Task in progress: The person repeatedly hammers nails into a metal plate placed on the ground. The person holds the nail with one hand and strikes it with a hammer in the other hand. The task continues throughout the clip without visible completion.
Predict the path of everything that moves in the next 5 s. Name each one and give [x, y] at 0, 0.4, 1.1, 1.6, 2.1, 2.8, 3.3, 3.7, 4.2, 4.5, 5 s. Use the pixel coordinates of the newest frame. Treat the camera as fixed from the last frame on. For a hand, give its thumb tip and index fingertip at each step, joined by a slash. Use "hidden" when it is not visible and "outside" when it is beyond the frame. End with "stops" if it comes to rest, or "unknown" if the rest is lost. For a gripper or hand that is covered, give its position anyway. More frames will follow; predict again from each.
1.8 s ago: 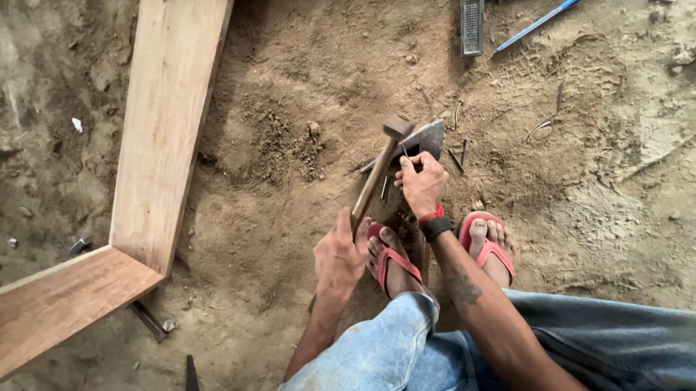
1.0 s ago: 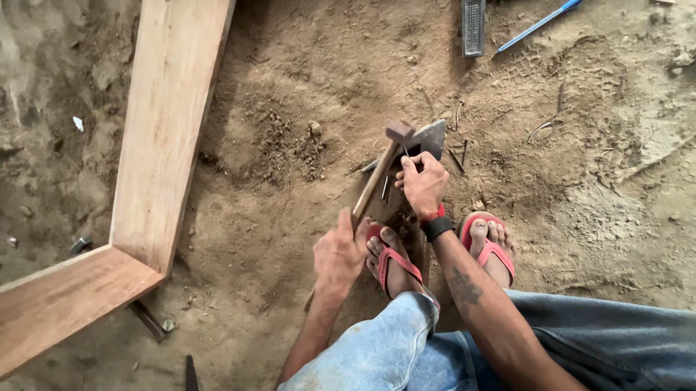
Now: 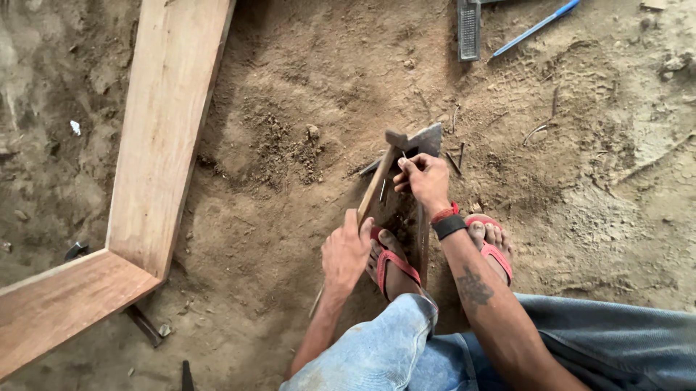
wooden-handled hammer: [367, 203] [351, 193] [339, 201] [347, 199] [348, 199] [349, 199] [349, 192] [366, 195] [366, 198] [366, 193] [359, 203]
metal nail: [403, 155] [402, 156] [553, 103] [560, 98] [568, 93] stops
metal nail: [383, 191] [383, 191] [383, 191] [383, 191] [389, 174] [397, 151] stops
left hand: [371, 217]/[356, 219] [353, 214]/[340, 217] [345, 215]/[345, 224] [354, 213]/[353, 222] [355, 213]/[354, 221] [356, 212]/[355, 221] [355, 216]/[350, 214] [368, 222]/[358, 216] [367, 222]/[355, 211] [369, 220]/[356, 209] [367, 215]/[354, 204]
right hand: [402, 157]/[401, 166] [399, 159]/[397, 165] [555, 113]/[559, 109] [573, 82]/[586, 79] [390, 183]/[402, 183] [407, 149]/[407, 150] [411, 154]/[410, 160] stops

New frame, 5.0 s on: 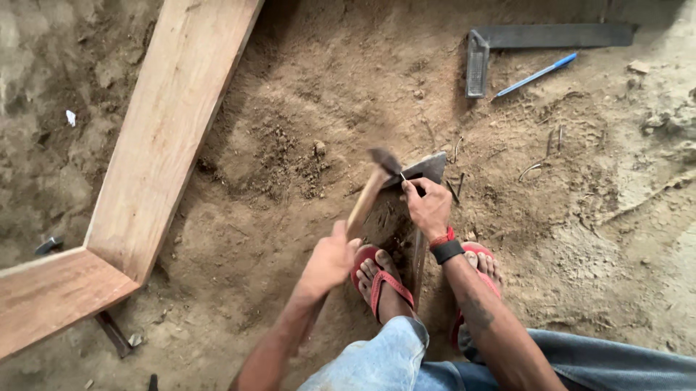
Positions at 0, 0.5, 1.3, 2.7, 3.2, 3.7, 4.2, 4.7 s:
wooden-handled hammer: [355, 222] [347, 219] [350, 222] [354, 218] [346, 217] [337, 212] [325, 203] [328, 207]
left hand: [363, 234]/[350, 222] [355, 230]/[344, 218] [360, 232]/[348, 221] [357, 235]/[346, 223] [353, 227]/[340, 218] [342, 225]/[327, 216] [330, 222]/[319, 217] [328, 229]/[321, 215]
right hand: [405, 179]/[406, 181] [405, 178]/[404, 181] [406, 181]/[406, 185] [403, 183]/[403, 188] [404, 183]/[404, 187] [400, 185]/[400, 189] [400, 183]/[400, 188] [395, 186]/[395, 193]

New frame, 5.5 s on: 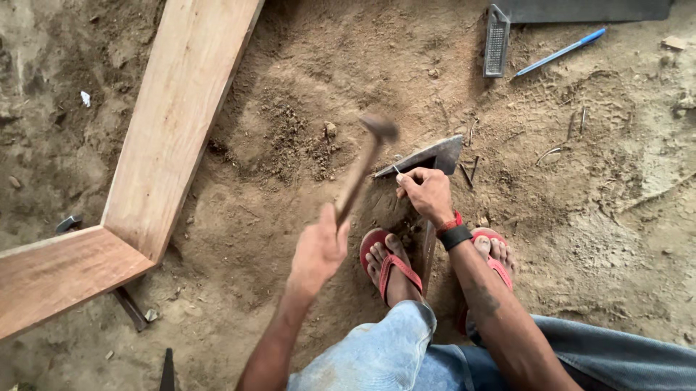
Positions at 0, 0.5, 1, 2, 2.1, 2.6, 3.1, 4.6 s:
wooden-handled hammer: [349, 195] [345, 211] [336, 205] [320, 193] [303, 172] [316, 173] [321, 188] [383, 216]
left hand: [346, 220]/[338, 218] [351, 222]/[339, 214] [341, 215]/[329, 210] [329, 216]/[321, 216] [319, 212]/[313, 211] [328, 212]/[322, 208] [337, 213]/[329, 215] [380, 227]/[370, 217]
right hand: [401, 174]/[401, 181] [400, 174]/[401, 179] [400, 175]/[400, 182] [400, 175]/[400, 181] [399, 175]/[399, 182] [399, 176]/[400, 182] [403, 175]/[400, 178] [418, 171]/[417, 173]

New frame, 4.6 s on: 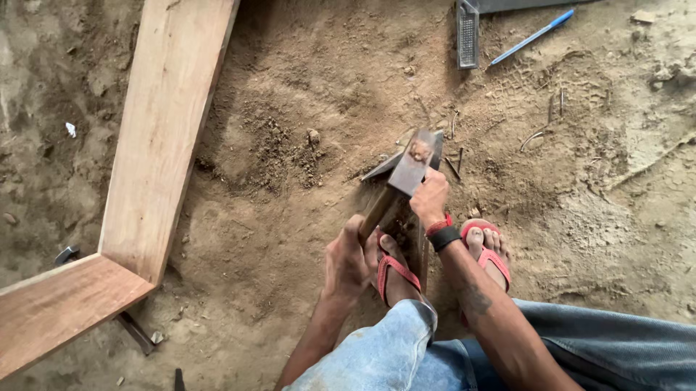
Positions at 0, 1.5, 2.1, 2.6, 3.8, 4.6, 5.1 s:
wooden-handled hammer: [375, 217] [369, 196] [365, 198] [370, 208] [359, 192] [368, 208] [399, 166]
left hand: [373, 228]/[362, 219] [370, 217]/[357, 208] [368, 227]/[357, 218] [373, 223]/[362, 215] [364, 216]/[351, 215] [372, 226]/[359, 222] [390, 185]/[391, 178]
right hand: [408, 168]/[407, 170] [410, 166]/[404, 167] [407, 167]/[403, 168] [410, 166]/[407, 168] [410, 165]/[407, 168] [411, 164]/[407, 166] [416, 101]/[408, 107]

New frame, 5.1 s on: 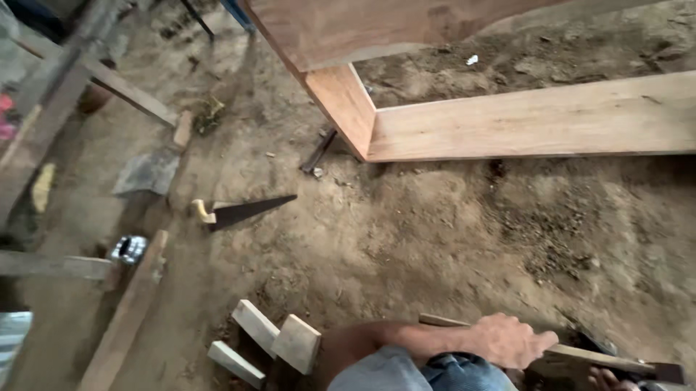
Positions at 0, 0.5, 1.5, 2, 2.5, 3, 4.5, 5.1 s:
wooden-handled hammer: [565, 353] [562, 348] [554, 337] [549, 339] [567, 337] [554, 352] [516, 342] [504, 336]
left hand: [538, 347]/[542, 345] [533, 363]/[547, 357] [526, 349]/[525, 330] [517, 342]/[523, 329] [529, 347]/[530, 331] [525, 350]/[522, 340] [511, 351]/[501, 334] [489, 345]/[484, 328]
right hand: [644, 352]/[627, 343] [646, 379]/[635, 372] [580, 378]/[573, 374] [578, 378]/[572, 374] [576, 376]/[566, 372] [573, 377]/[566, 372] [574, 373]/[567, 368] [573, 371]/[570, 366]

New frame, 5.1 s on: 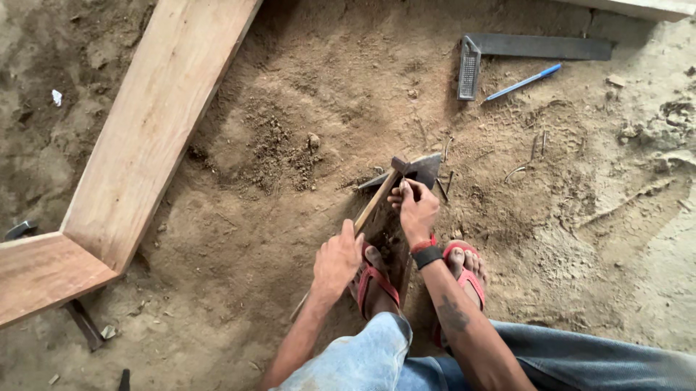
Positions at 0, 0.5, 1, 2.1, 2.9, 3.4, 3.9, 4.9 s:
wooden-handled hammer: [361, 220] [358, 205] [365, 202] [362, 212] [361, 225] [356, 213] [356, 216] [364, 227]
left hand: [362, 237]/[349, 233] [358, 231]/[348, 224] [359, 224]/[351, 213] [365, 227]/[356, 221] [365, 239]/[352, 236] [359, 234]/[347, 231] [355, 242]/[345, 234] [368, 239]/[355, 231]

